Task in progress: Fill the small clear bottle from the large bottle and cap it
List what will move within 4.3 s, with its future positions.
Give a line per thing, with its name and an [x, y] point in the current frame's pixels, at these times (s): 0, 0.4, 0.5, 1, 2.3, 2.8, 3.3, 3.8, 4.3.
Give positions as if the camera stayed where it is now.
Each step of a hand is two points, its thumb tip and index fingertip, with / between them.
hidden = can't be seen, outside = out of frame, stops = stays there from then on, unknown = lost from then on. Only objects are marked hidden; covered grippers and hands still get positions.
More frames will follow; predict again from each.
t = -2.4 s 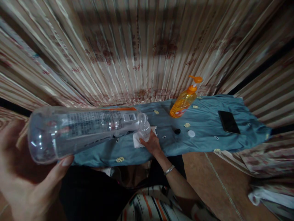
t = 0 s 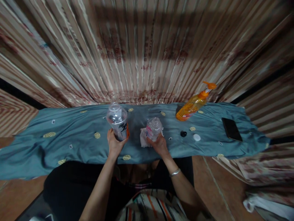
black bottle cap: [183, 134] [183, 134] [183, 134] [183, 134] [155, 123] stops
right hand: [147, 137]/[152, 131] [146, 138]/[152, 129] [146, 138]/[152, 128] [175, 134]/[179, 124] [158, 123]/[154, 125] [157, 123]/[156, 121] [155, 124]/[152, 121] [157, 125]/[153, 122] [156, 124]/[156, 123]

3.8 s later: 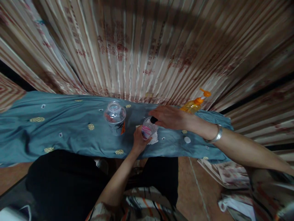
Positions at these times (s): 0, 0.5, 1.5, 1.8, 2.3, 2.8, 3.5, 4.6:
small clear bottle with pink label: [148, 128] [147, 128] [146, 126] [144, 126] [144, 127] [143, 131] stops
black bottle cap: [153, 120] [152, 120] [148, 116] [145, 115] [147, 118] stops
white paper tissue: [153, 138] [153, 138] [151, 139] [153, 140] [155, 126] [146, 124] [157, 125] [152, 123]
right hand: [153, 123]/[150, 120] [153, 122]/[152, 121] [153, 135]/[150, 134] [154, 137]/[154, 138] [158, 130]/[155, 130] [141, 118]/[144, 117] [157, 120]/[147, 120] [143, 119]/[146, 116]

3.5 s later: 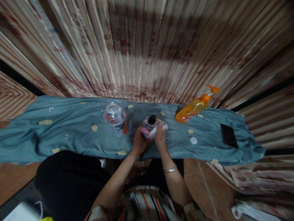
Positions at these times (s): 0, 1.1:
white paper tissue: [159, 126] [153, 124]
right hand: [159, 120]/[149, 120] [145, 120]/[148, 116]

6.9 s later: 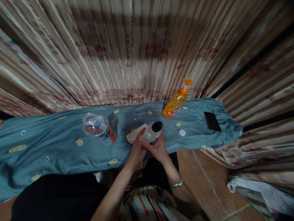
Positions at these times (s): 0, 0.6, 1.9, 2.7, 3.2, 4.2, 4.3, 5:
large clear bottle with orange label: [98, 128] [98, 128] [98, 128] [104, 129] [99, 133] [103, 132] stops
small clear bottle with pink label: [151, 134] [176, 118] stops
black bottle cap: [157, 126] [185, 109] stops
white bottle cap: [182, 133] hidden hidden [87, 119] [84, 127] [98, 125] [100, 124] [104, 119]
white paper tissue: [136, 134] [136, 134] [136, 134] [136, 134] [136, 134] [136, 134] [136, 134] [144, 133]
left hand: [150, 140]/[146, 130] [148, 146]/[146, 137] [135, 156]/[134, 145] [111, 132]/[106, 124] [107, 137]/[99, 126] [111, 139]/[99, 126] [112, 139]/[99, 126] [111, 136]/[101, 127]
right hand: [140, 142]/[150, 125] [168, 120]/[178, 119] [173, 134]/[173, 134] [99, 120]/[83, 119] [95, 129]/[86, 129] [100, 129]/[107, 123] [100, 128]/[108, 124] [136, 138]/[138, 130]

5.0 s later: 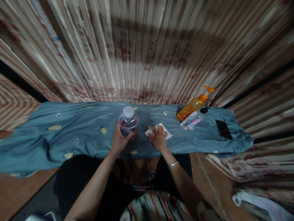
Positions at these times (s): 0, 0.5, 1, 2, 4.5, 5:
large clear bottle with orange label: [128, 123] [129, 124] [130, 124] hidden [129, 129] [106, 123]
white bottle cap: [129, 112] [128, 112] [130, 114] hidden [120, 117] [96, 111]
white paper tissue: [158, 131] [148, 121] [140, 126] [139, 123] [146, 130] [162, 129]
right hand: [150, 134]/[153, 128] [147, 114]/[144, 119] [139, 119]/[131, 120] [135, 123]/[137, 110] [143, 122]/[135, 128] [162, 123]/[157, 126]

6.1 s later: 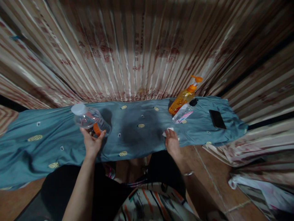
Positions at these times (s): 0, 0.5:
white paper tissue: [169, 133] [154, 143]
right hand: [165, 138]/[161, 132] [158, 149]/[149, 143]

